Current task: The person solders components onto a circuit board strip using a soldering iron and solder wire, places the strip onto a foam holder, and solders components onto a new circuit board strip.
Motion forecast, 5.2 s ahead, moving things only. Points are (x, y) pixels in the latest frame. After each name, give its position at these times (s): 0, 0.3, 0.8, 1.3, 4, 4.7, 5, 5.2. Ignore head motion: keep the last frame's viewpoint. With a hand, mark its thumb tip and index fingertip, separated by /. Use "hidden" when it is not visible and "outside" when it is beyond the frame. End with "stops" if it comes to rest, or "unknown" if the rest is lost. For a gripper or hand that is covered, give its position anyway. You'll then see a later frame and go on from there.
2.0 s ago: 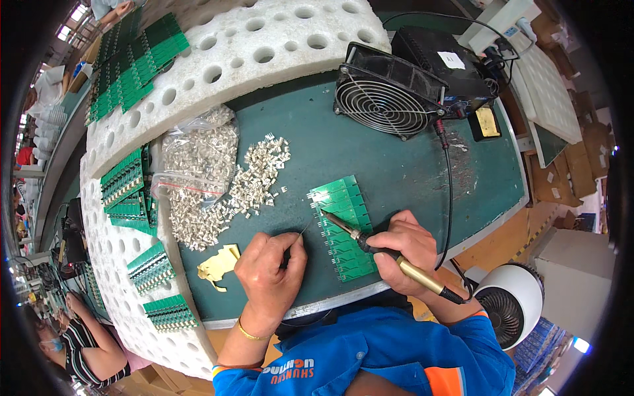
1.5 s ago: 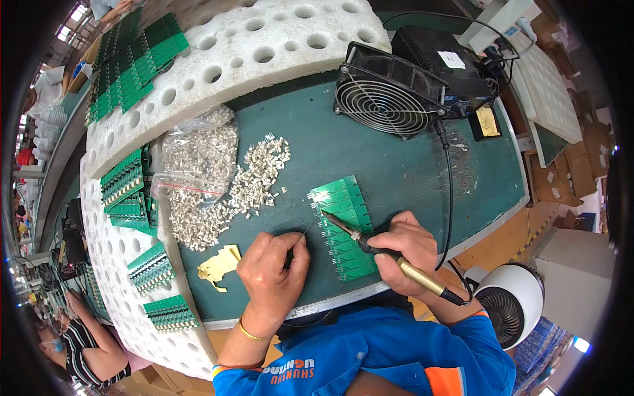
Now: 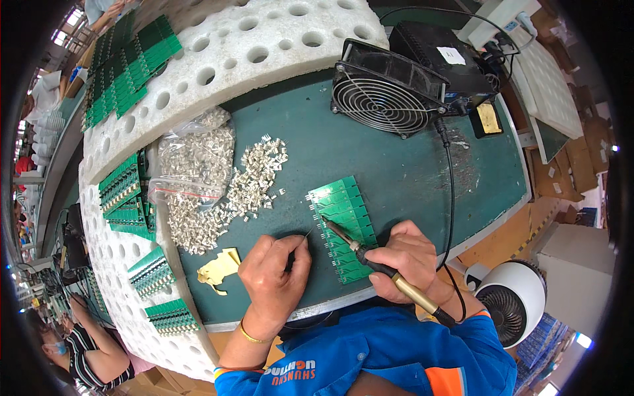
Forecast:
soldering iron with gold and black handle: (387, 271) (392, 269) (395, 267) (400, 266) (399, 275) (397, 278) (395, 281) (395, 284)
thin solder wire: (307, 235) (301, 234) (301, 235) (305, 238) (313, 250) stops
left hand: (298, 243)/(299, 242) (293, 243)/(295, 243) (294, 241)/(292, 245) (299, 244)/(296, 247) (308, 253)/(305, 258) stops
right hand: (365, 273)/(371, 254) (369, 271)/(376, 252) (374, 269)/(380, 250) (383, 268)/(385, 250) (378, 272)/(381, 263) (380, 276)/(381, 264) (376, 279)/(380, 268) (378, 283)/(381, 268)

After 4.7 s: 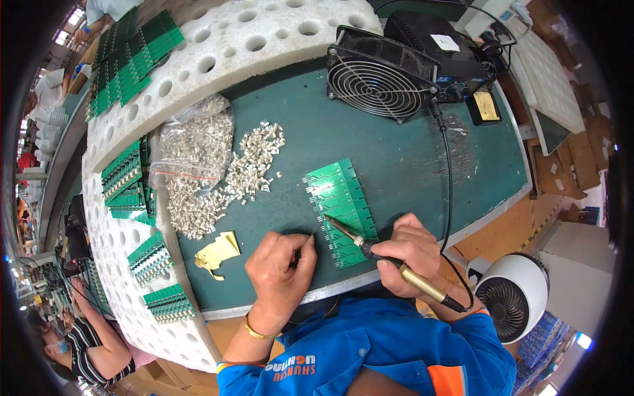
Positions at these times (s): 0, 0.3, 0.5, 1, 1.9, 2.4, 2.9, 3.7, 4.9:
soldering iron with gold and black handle: (395, 262) (393, 266) (392, 268) (389, 272) (396, 269) (432, 232) (409, 219) (409, 220) (417, 219)
thin solder wire: (313, 235) (314, 235) (314, 235) (315, 234) (310, 231) (311, 262) (309, 279) stops
left hand: (308, 239)/(305, 243) (308, 240)/(306, 243) (308, 241)/(305, 244) (309, 240)/(307, 244) (305, 238)/(302, 242) (305, 275)/(299, 277) (303, 291)/(296, 287) stops
right hand: (377, 260)/(378, 247) (374, 264)/(377, 251) (375, 267)/(378, 252) (367, 275)/(374, 255) (379, 271)/(382, 252) (439, 247)/(431, 222) (432, 258)/(419, 223) (438, 264)/(419, 230) (439, 255)/(424, 225)

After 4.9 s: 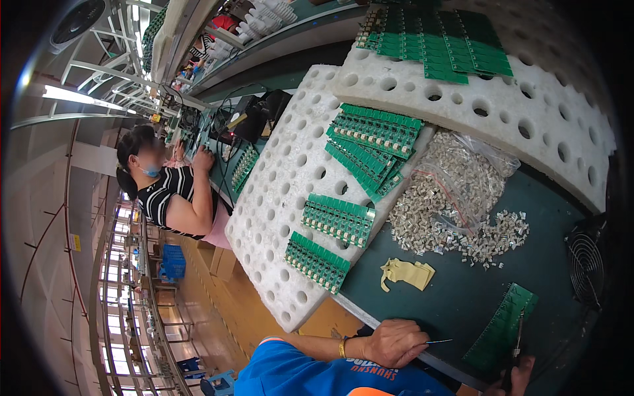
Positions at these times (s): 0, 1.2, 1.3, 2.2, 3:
right hand: outside/(512, 369) outside/(506, 374) outside/(505, 375) outside/(512, 372) (490, 395)/(505, 378)

